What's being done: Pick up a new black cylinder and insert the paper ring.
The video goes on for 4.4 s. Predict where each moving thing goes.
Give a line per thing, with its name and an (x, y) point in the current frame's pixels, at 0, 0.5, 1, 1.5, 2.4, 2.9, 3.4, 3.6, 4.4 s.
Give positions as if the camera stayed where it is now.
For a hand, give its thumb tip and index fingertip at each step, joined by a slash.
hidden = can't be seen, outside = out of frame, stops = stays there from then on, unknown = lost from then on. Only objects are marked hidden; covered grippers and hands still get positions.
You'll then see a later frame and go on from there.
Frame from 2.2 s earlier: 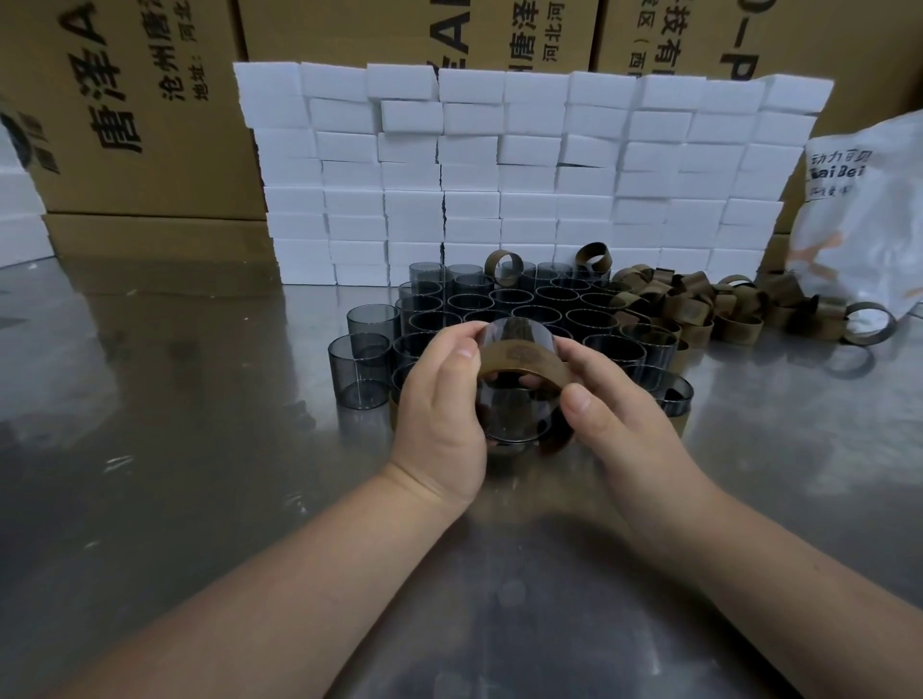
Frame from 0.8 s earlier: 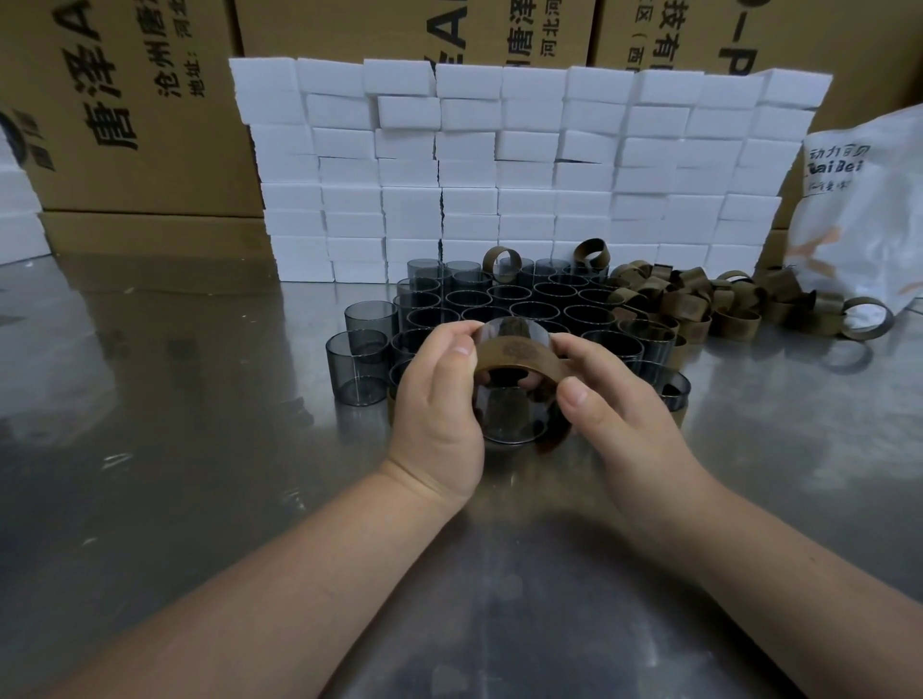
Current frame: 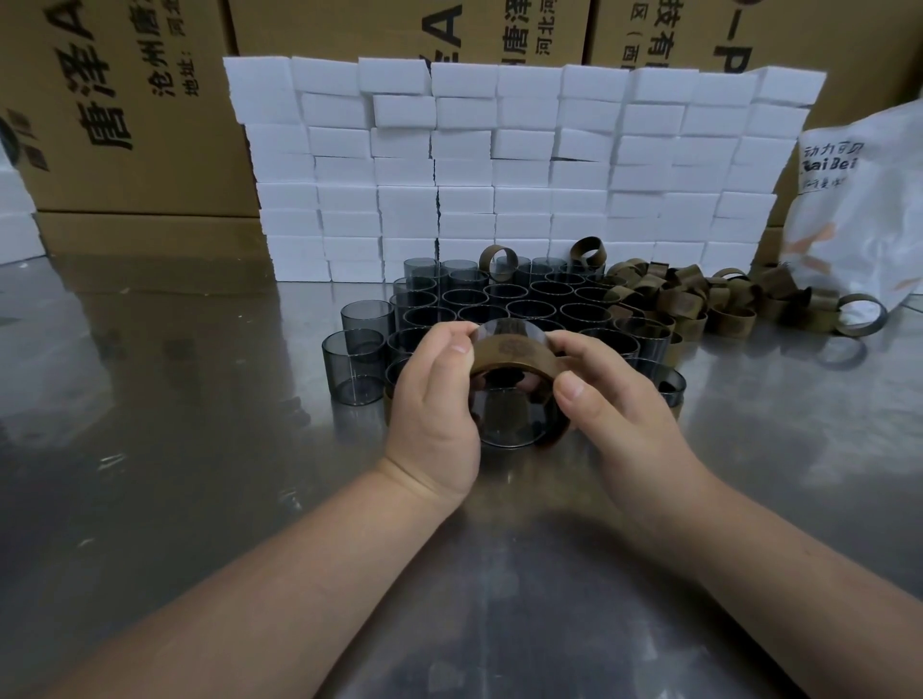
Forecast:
smoky black glass cylinder: (512, 385) (517, 387) (520, 389) (541, 390) (560, 426) (561, 431) stops
brown paper ring: (515, 353) (517, 351) (521, 347) (540, 371) (554, 416) (555, 420) (558, 427) stops
left hand: (473, 334)/(505, 338) (471, 331)/(509, 356) (475, 330)/(515, 357) (521, 358)/(537, 348) (586, 422)/(544, 407) (580, 417)/(530, 416) (582, 412)/(525, 417) (580, 411)/(523, 416) (576, 407)/(519, 417)
right hand: (555, 382)/(523, 341) (539, 381)/(524, 348) (559, 365)/(520, 339) (563, 385)/(541, 328) (576, 371)/(581, 422) (577, 368)/(592, 421) (578, 365)/(592, 425) (578, 362)/(581, 424) (582, 365)/(571, 419)

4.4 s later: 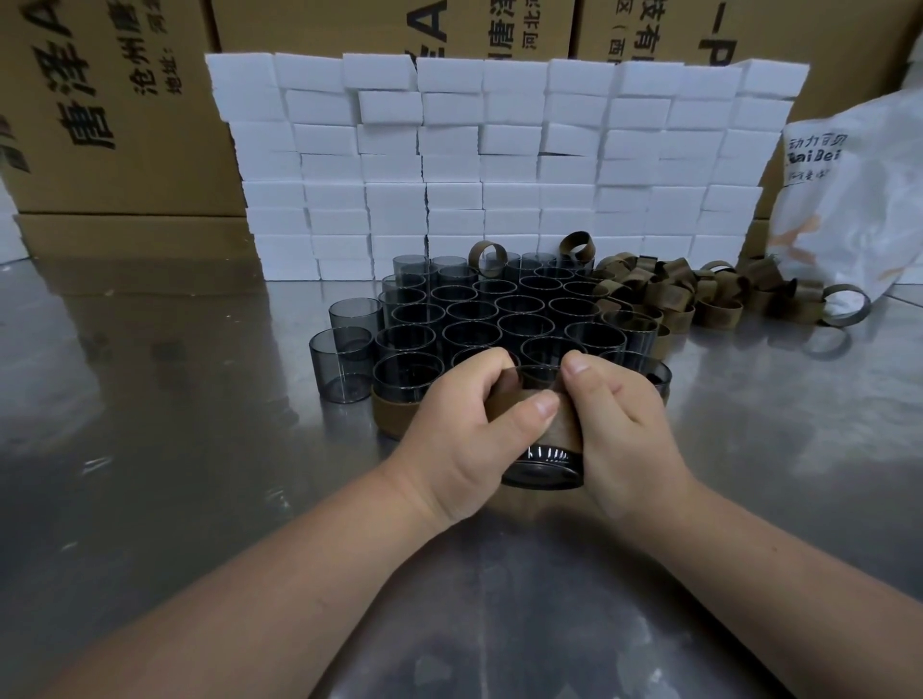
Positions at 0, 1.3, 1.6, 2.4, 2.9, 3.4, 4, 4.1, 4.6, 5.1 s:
left hand: (558, 400)/(503, 411) (558, 396)/(504, 409) (557, 397)/(502, 407) (515, 358)/(511, 407) (511, 353)/(519, 401) (505, 346)/(512, 411) (503, 340)/(541, 405) (514, 347)/(558, 373) (506, 355)/(517, 402) (509, 354)/(538, 418)
right hand: (565, 359)/(556, 412) (565, 356)/(555, 413) (567, 355)/(566, 415) (564, 352)/(573, 416) (565, 352)/(567, 410) (564, 352)/(563, 412) (564, 347)/(557, 412) (564, 341)/(541, 406) (552, 345)/(518, 384) (550, 358)/(509, 384)

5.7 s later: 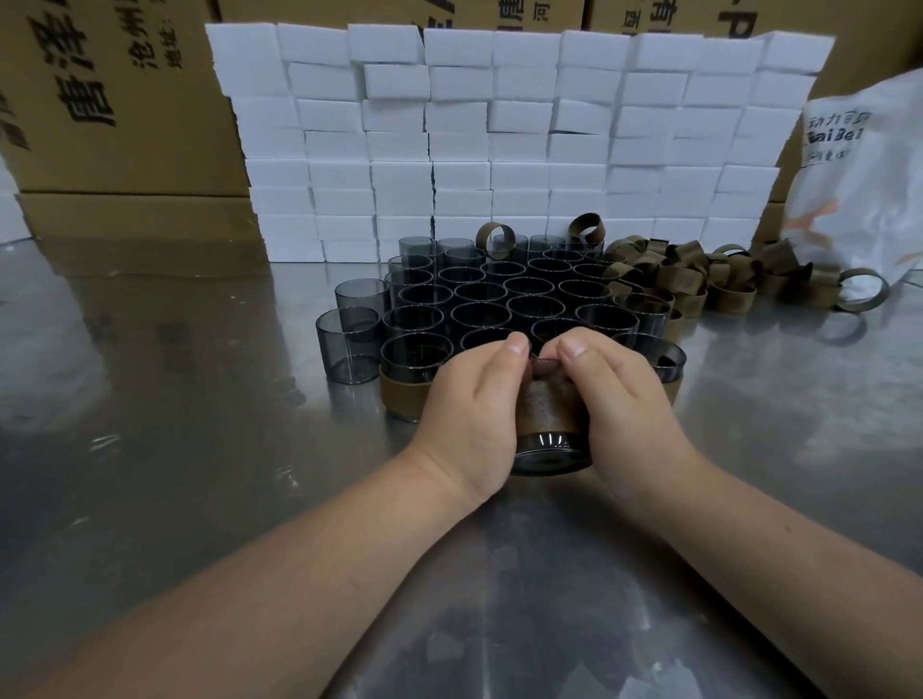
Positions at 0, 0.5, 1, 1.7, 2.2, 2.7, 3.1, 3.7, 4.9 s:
smoky black glass cylinder: (551, 415) (553, 419) (550, 421) (549, 424) (547, 428) (545, 431) (547, 434) (538, 416) (748, 314)
brown paper ring: (549, 406) (553, 415) (550, 420) (548, 417) (547, 422) (545, 428) (546, 431) (538, 421) (753, 308)
left hand: (521, 331)/(565, 393) (527, 338)/(542, 399) (524, 333)/(538, 391) (520, 334)/(540, 408) (518, 331)/(540, 412) (526, 333)/(531, 406) (531, 336)/(545, 407) (515, 327)/(523, 385) (517, 347)/(523, 376)
right hand: (560, 342)/(538, 385) (559, 342)/(553, 399) (541, 347)/(543, 409) (555, 330)/(551, 403) (558, 330)/(556, 413) (557, 336)/(551, 421) (558, 340)/(536, 422) (534, 345)/(556, 410) (807, 267)/(765, 309)

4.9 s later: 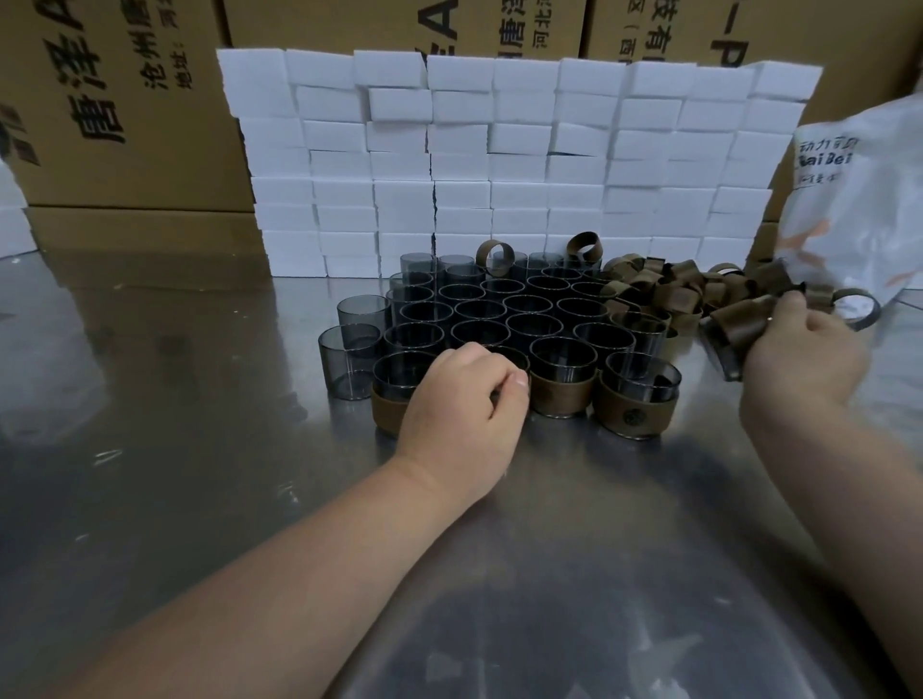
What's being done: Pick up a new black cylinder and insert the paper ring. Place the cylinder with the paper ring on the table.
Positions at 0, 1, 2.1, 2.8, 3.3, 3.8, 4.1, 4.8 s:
smoky black glass cylinder: (741, 336) (608, 395) stops
brown paper ring: (746, 330) (628, 420) stops
smoky black glass cylinder: (640, 334) (640, 334) (640, 334) (640, 334) (640, 334) (645, 337) (643, 337) (628, 231)
brown paper ring: hidden hidden hidden (653, 296) (644, 295) (629, 299) (623, 298) (694, 200)
left hand: (516, 367)/(521, 394) (521, 376)/(519, 404) (578, 442)/(517, 475) (576, 439)/(520, 471) (573, 436)/(515, 467) (572, 434)/(520, 468) (573, 434)/(521, 468) (578, 415)/(552, 343)
right hand: (798, 290)/(758, 329) (735, 321)/(712, 333) (677, 313)/(677, 275) (653, 311)/(658, 320) (664, 286)/(632, 279) (624, 326)/(631, 341) (628, 326)/(619, 338) (686, 211)/(653, 227)

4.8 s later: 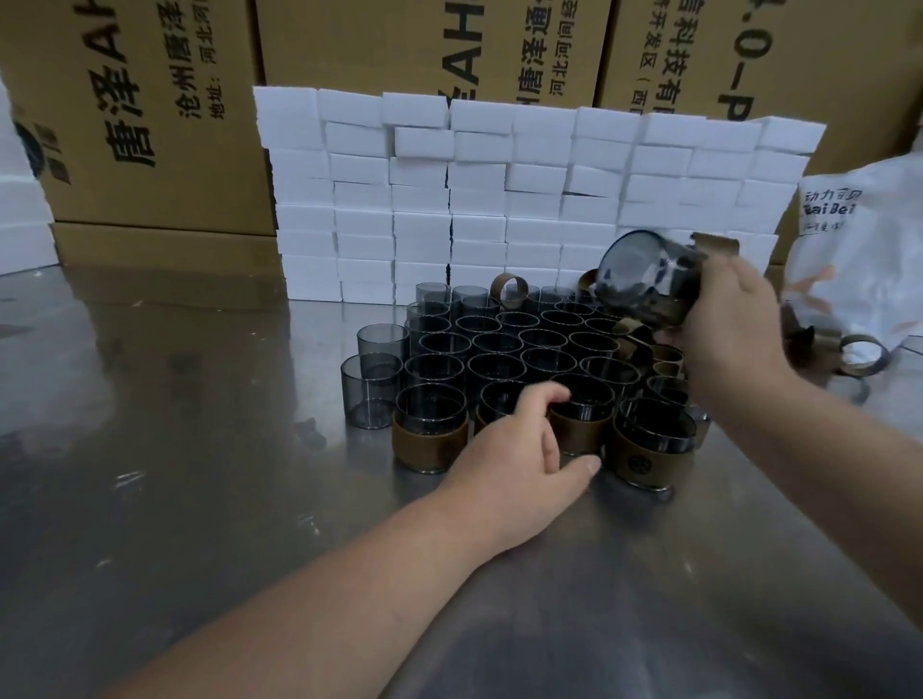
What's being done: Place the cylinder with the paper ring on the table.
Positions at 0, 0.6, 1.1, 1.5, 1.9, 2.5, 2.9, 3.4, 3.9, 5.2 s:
smoky black glass cylinder: (652, 278) (549, 369) (532, 358) (539, 369) (547, 366) (552, 365) (565, 367) (565, 377) (558, 378) (544, 368)
brown paper ring: (715, 251) (635, 337) (624, 361) (595, 403) (594, 405) (585, 417) (587, 407) (581, 400) (550, 393) (542, 365)
left hand: (600, 455)/(574, 382) (594, 416)/(514, 329) (562, 394)/(486, 320) (556, 399)/(497, 324) (555, 396)/(504, 312) (552, 410)/(523, 315) (578, 415)/(531, 310) (570, 415)/(529, 317) (520, 397)/(514, 331) (500, 352)/(512, 328)
right hand: (706, 260)/(675, 274) (597, 352)/(603, 355) (663, 342)/(639, 285) (601, 406)/(573, 337) (611, 405)/(618, 360) (598, 394)/(582, 346) (593, 395)/(605, 350) (594, 402)/(577, 326) (537, 426)/(580, 317) (548, 417)/(576, 328)

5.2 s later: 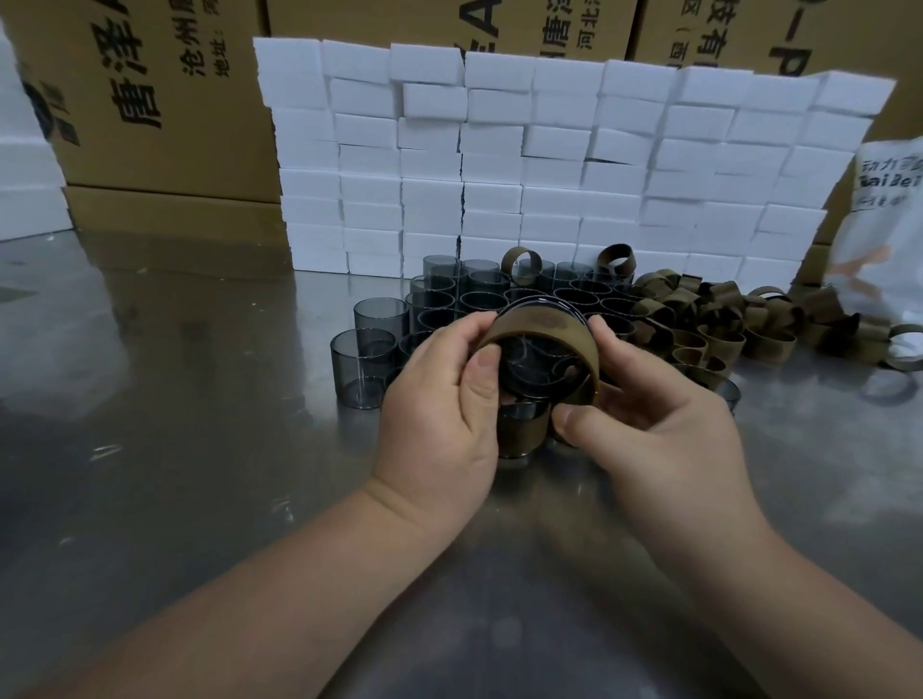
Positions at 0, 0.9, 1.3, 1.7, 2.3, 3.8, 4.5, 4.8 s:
smoky black glass cylinder: (542, 353) (543, 362) (534, 364) (529, 364) (551, 381) (555, 450) (549, 473) (553, 482)
brown paper ring: (538, 350) (543, 352) (537, 354) (530, 351) (551, 352) (553, 471) (547, 491) (551, 495)
left hand: (488, 334)/(506, 306) (487, 329)/(498, 319) (480, 327)/(501, 304) (468, 330)/(538, 349) (512, 356)/(538, 322) (520, 384)/(542, 433) (525, 390)/(536, 447) (541, 396)/(527, 455)
right hand: (543, 409)/(580, 308) (546, 405)/(562, 332) (539, 404)/(594, 311) (574, 381)/(579, 308) (597, 371)/(541, 335) (586, 366)/(532, 399) (578, 384)/(526, 459) (596, 382)/(553, 464)

